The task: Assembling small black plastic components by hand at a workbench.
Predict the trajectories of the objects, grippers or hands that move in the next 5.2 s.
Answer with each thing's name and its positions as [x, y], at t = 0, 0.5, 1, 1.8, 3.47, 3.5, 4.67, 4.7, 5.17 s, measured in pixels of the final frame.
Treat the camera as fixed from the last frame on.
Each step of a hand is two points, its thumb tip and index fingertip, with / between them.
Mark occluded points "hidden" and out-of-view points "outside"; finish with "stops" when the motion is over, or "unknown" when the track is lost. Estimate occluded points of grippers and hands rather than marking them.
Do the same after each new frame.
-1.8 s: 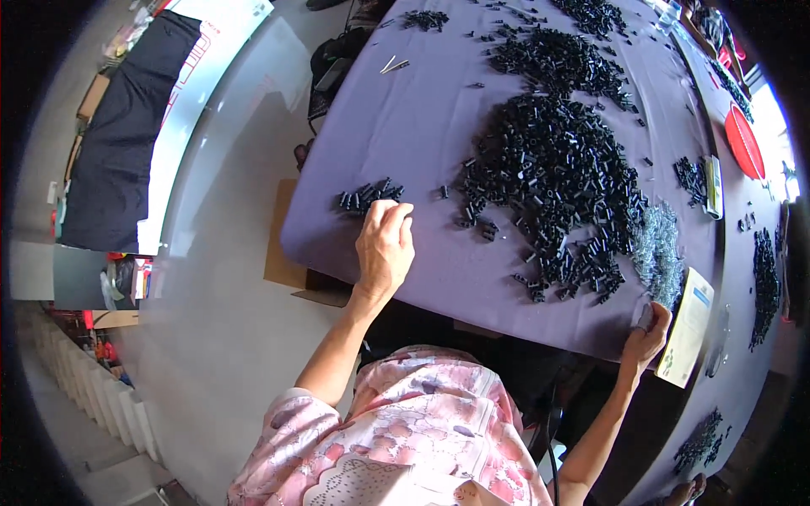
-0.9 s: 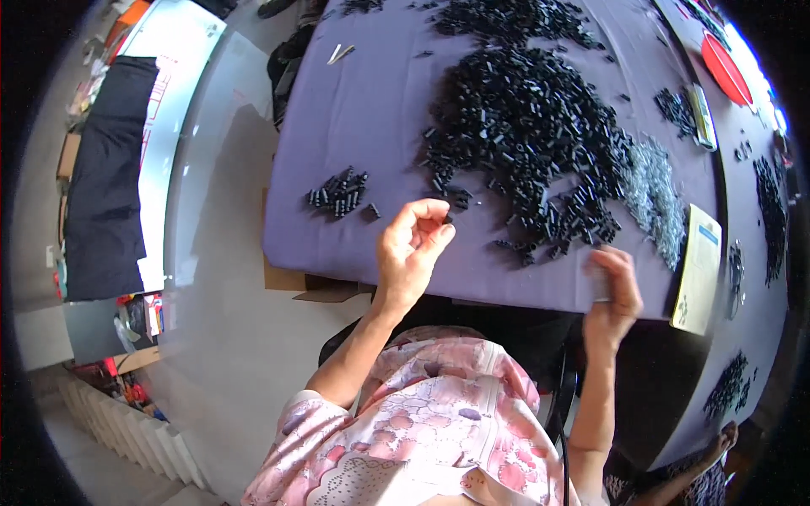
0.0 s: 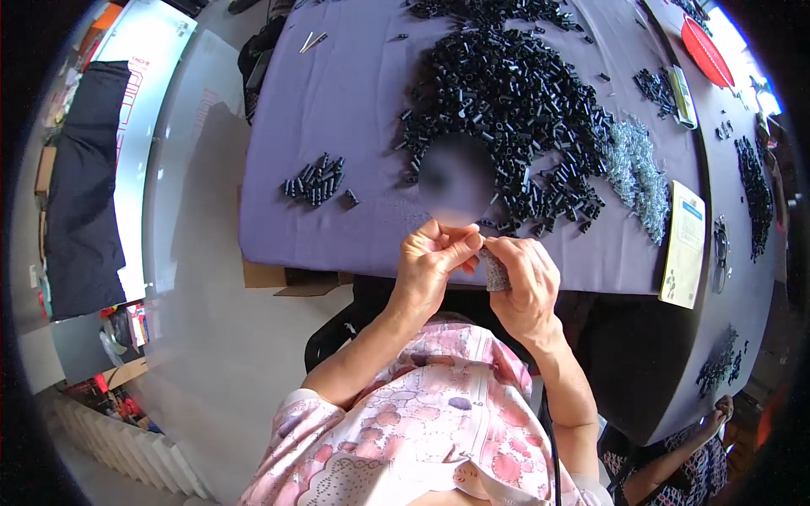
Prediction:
small black plastic sleeve: [477, 235] [453, 234] [381, 208] [462, 216] [480, 222] [480, 222] [484, 244] stops
small black plastic plug: hidden hidden hidden [484, 218] [491, 232] [491, 232] [492, 258] stops
left hand: [472, 235]/[472, 231] [437, 224]/[439, 214] [361, 202]/[364, 187] [445, 211]/[450, 198] [474, 226]/[479, 207] [474, 226]/[480, 208] [482, 240]/[477, 207] [482, 240]/[479, 207] [481, 248]/[479, 215]
right hand: [499, 269]/[495, 240] [473, 254]/[466, 229] [469, 186]/[448, 163] [489, 237]/[493, 224] [513, 263]/[504, 237] [513, 264]/[504, 237] [472, 269]/[481, 232] [473, 270]/[481, 233] [468, 279]/[483, 247]

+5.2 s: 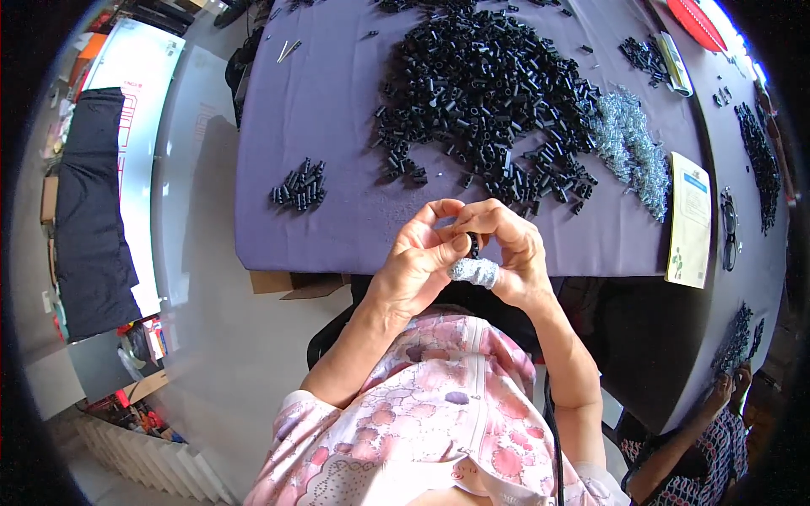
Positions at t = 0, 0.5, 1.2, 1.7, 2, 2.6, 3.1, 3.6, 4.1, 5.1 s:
small black plastic sleeve: [472, 239] [465, 241] [399, 216] [353, 199] [326, 190] stops
small black plastic sleeve: hidden hidden hidden hidden [393, 171] [392, 184] [442, 211] [472, 234] [473, 242] [437, 211]
left hand: [462, 239]/[460, 205] [461, 237]/[458, 203] [365, 214]/[361, 211] [337, 185]/[329, 177] [390, 180]/[386, 168] [393, 188]/[387, 181] [437, 218]/[442, 195] [465, 237]/[466, 226] [466, 245]/[472, 238] [427, 212]/[433, 205]
right hand: [449, 272]/[463, 238] [468, 261]/[464, 233] [626, 203]/[624, 190] [634, 209]/[633, 192] [632, 204]/[631, 187] [634, 224]/[632, 198] [535, 247]/[525, 225] [506, 257]/[483, 229] [496, 251]/[484, 237] [501, 211]/[485, 190]

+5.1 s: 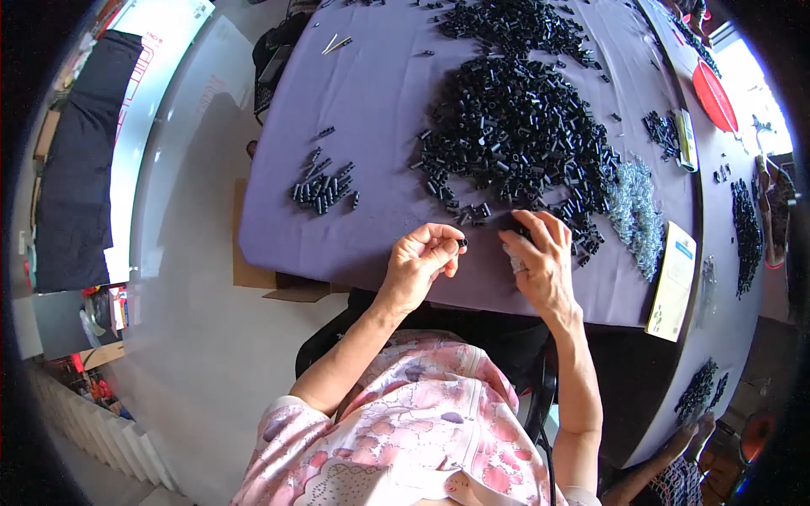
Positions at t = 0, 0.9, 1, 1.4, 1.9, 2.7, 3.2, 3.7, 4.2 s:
left hand: [452, 242]/[458, 236] [451, 248]/[457, 237] [451, 248]/[457, 237] [450, 244]/[458, 235] [456, 241]/[463, 239] [466, 252]/[476, 234] stops
right hand: [518, 252]/[507, 232] [491, 211]/[477, 194] [489, 210]/[476, 194] [509, 222]/[500, 200] [499, 269]/[487, 245] [485, 271]/[488, 254] stops

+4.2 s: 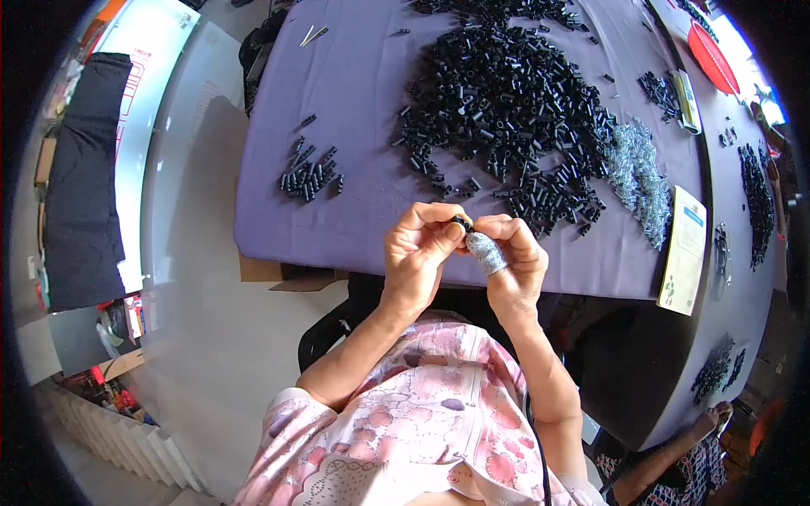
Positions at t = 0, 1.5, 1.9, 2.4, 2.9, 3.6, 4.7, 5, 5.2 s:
small black plastic sleeve: [458, 221] [468, 248] [470, 245] hidden hidden [356, 197] stops
small black plastic plug: [468, 229] [467, 257] [462, 254] hidden hidden hidden hidden hidden hidden
left hand: [455, 226]/[454, 210] [457, 247]/[457, 212] [462, 238]/[455, 209] [365, 208]/[365, 199] [372, 197]/[365, 183] [493, 236]/[501, 221] [464, 156]/[459, 152] [461, 161]/[458, 160] [451, 161]/[454, 154]
right hand: [472, 245]/[476, 232] [452, 269]/[458, 239] [471, 267]/[487, 222] [635, 230]/[630, 213] [638, 236]/[635, 222] [619, 259]/[624, 238] [585, 263]/[588, 233] stops

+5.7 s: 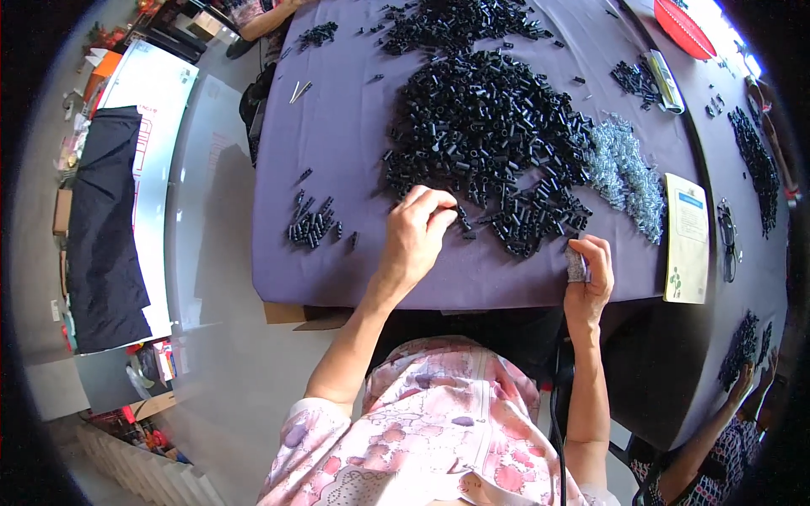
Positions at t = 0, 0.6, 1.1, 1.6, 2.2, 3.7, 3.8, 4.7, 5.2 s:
small black plastic sleeve: [456, 207] [475, 267] [469, 277] [432, 249] [429, 246] [446, 248] [446, 247] [447, 246] [454, 258]
left hand: [450, 212]/[449, 204] [469, 272]/[471, 260] [459, 284]/[459, 274] [426, 258]/[423, 249] [421, 253]/[423, 242] [434, 257]/[436, 239] [434, 256]/[436, 238] [436, 252]/[437, 241] [441, 258]/[432, 231]
right hand: [582, 272]/[575, 244] [500, 284]/[482, 261] [489, 287]/[475, 274] [467, 215]/[449, 199] [449, 184]/[443, 177] [470, 278]/[456, 260] [469, 279]/[457, 261] [463, 271]/[455, 256] [441, 289]/[440, 246]

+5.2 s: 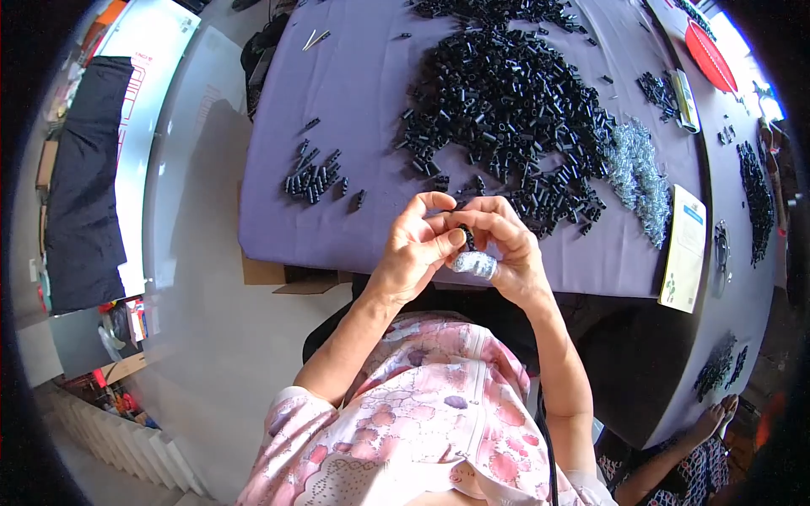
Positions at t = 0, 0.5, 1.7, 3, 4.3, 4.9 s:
small black plastic sleeve: [466, 231] [469, 241] hidden [368, 198] stops
small black plastic sleeve: hidden hidden hidden [468, 198] [471, 225] [432, 195]
left hand: [457, 229]/[449, 199] [456, 240]/[459, 213] [386, 208]/[386, 201] [463, 204]/[463, 194] [463, 230]/[469, 218] [426, 205]/[426, 194]
right hand: [454, 261]/[460, 216] [457, 264]/[464, 234] [635, 226]/[635, 212] [624, 242]/[625, 224] [494, 235]/[479, 216] [486, 181]/[470, 163]

